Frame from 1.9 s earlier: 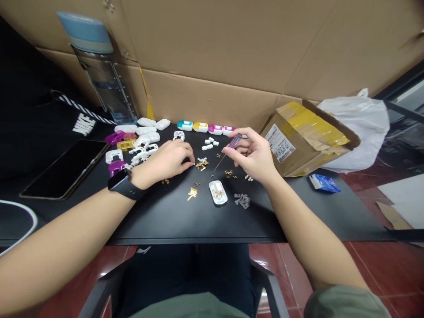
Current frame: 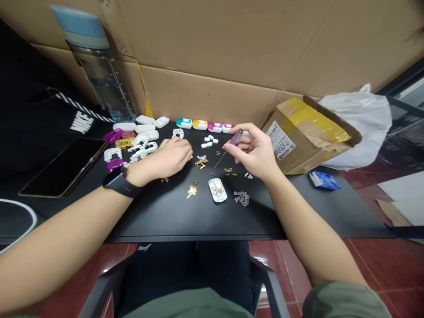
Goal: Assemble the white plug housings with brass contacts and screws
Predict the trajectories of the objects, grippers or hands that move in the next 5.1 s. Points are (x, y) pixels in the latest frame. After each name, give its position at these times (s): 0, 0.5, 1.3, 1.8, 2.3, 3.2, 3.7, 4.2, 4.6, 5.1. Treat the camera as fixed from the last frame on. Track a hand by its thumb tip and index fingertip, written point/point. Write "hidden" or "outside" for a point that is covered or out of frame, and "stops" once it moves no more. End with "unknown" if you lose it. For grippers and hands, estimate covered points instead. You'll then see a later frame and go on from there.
purple-handled screwdriver: (230, 146) (231, 145) (233, 143) (235, 141) (238, 139) (246, 132) stops
left hand: (192, 153)/(188, 160) (195, 158)/(189, 160) (191, 162)/(189, 162) (190, 149)/(192, 152) (171, 141)/(175, 141) (167, 148)/(171, 151) (170, 143)/(178, 134) stops
right hand: (222, 148)/(230, 134) (224, 146)/(232, 134) (227, 144)/(235, 132) (227, 144)/(236, 131) (231, 137)/(239, 130) (248, 123)/(250, 130) stops

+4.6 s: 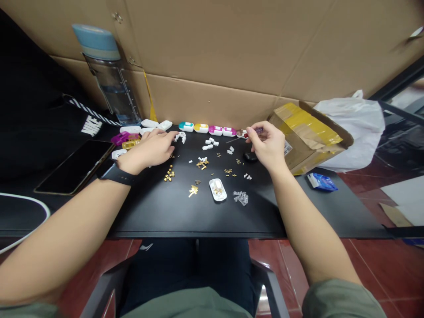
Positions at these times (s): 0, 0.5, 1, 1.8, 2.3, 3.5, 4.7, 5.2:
purple-handled screwdriver: (246, 135) (246, 136) (247, 135) (247, 135) (247, 136) (248, 137) (234, 148) (240, 143)
left hand: (174, 147)/(178, 136) (174, 147)/(179, 136) (176, 148)/(181, 135) (176, 148)/(181, 135) (172, 148)/(174, 149) stops
right hand: (245, 127)/(249, 133) (245, 127)/(249, 133) (247, 129)/(250, 133) (247, 129)/(250, 133) (247, 129)/(250, 133) (250, 134)/(251, 131) (238, 145)/(241, 123) (240, 140)/(244, 125)

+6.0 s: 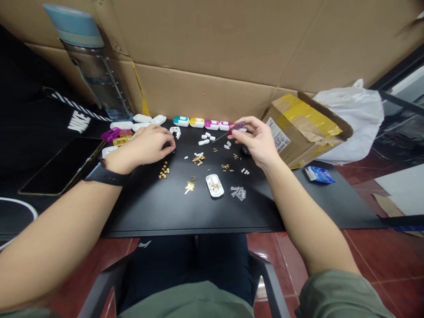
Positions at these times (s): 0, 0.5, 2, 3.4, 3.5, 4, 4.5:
purple-handled screwdriver: (230, 131) (224, 135) (229, 133) (232, 130) (231, 131) (231, 132) (226, 139)
right hand: (230, 132)/(236, 124) (225, 137)/(230, 130) (230, 134)/(235, 127) (234, 131)/(239, 124) (234, 131)/(238, 124) (232, 132)/(237, 126) (228, 138)/(232, 130)

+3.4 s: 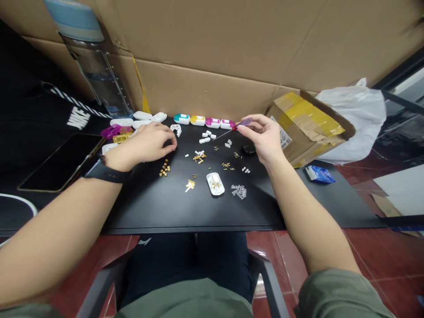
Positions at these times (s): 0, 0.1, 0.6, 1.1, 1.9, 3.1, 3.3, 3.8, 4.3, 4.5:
purple-handled screwdriver: (234, 128) (233, 129) (232, 129) hidden (241, 133) (256, 151) (259, 158) (264, 161) stops
left hand: (176, 146)/(173, 147) (175, 146)/(173, 147) (178, 147)/(175, 148) (177, 148)/(175, 148) (166, 133)/(171, 126) (167, 135)/(175, 129) (167, 135)/(174, 132) (160, 138)/(174, 131) (165, 136)/(175, 127) (164, 135)/(175, 123)
right hand: (236, 129)/(241, 122) (235, 129)/(240, 122) (234, 130)/(239, 124) (229, 136)/(234, 128) (236, 127)/(240, 122) (249, 147)/(244, 141) (253, 158)/(242, 153) (257, 163)/(246, 158) (248, 153)/(244, 148) (242, 147)/(238, 146)

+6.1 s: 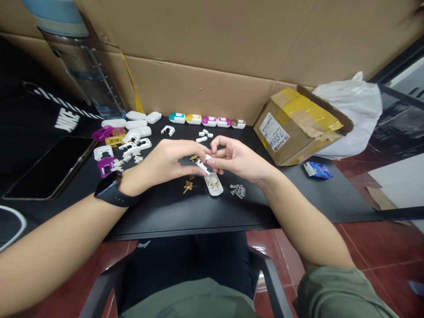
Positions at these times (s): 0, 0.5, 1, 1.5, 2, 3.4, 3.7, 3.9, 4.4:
white plug housing with brass contacts: (214, 185) (212, 181) (211, 169) (210, 150) (207, 151) (208, 160) (211, 179) (210, 184) (211, 185)
white U-shaped plastic insert: (204, 163) (186, 132) (197, 155) (203, 146) (204, 148) (206, 155) (206, 179) (206, 183) (207, 183)
left hand: (210, 174)/(208, 166) (192, 138)/(188, 127) (202, 160)/(199, 151) (203, 156)/(210, 141) (203, 159)/(209, 143) (202, 161)/(204, 155) (196, 161)/(202, 157) (201, 166)/(202, 166) (212, 192)/(213, 181)
right hand: (203, 162)/(214, 153) (204, 187)/(205, 163) (215, 175)/(207, 160) (205, 161)/(211, 138) (204, 161)/(212, 140) (207, 168)/(204, 160) (210, 188)/(207, 179) (209, 195)/(205, 183) (250, 162)/(247, 155)

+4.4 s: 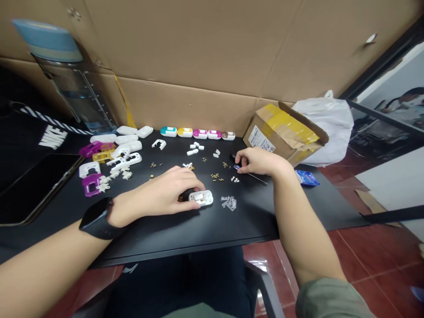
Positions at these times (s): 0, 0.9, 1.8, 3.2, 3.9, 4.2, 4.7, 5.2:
white plug housing with brass contacts: (201, 199) (196, 210) (195, 192) (205, 178) (202, 177) (201, 179) (204, 176) (203, 177)
white U-shaped plastic insert: (197, 197) (196, 215) (195, 197) (205, 183) (200, 182) hidden hidden hidden
left hand: (202, 206)/(204, 194) (190, 207)/(209, 210) (197, 189)/(200, 184) (201, 186)/(205, 173) (199, 188)/(205, 171) (200, 186)/(205, 172) stops
right hand: (241, 172)/(238, 166) (239, 171)/(239, 170) (220, 158)/(218, 159) (219, 159)/(214, 159) (206, 183)/(204, 188) (204, 182)/(203, 189) (207, 181)/(206, 188) (210, 181)/(210, 189)

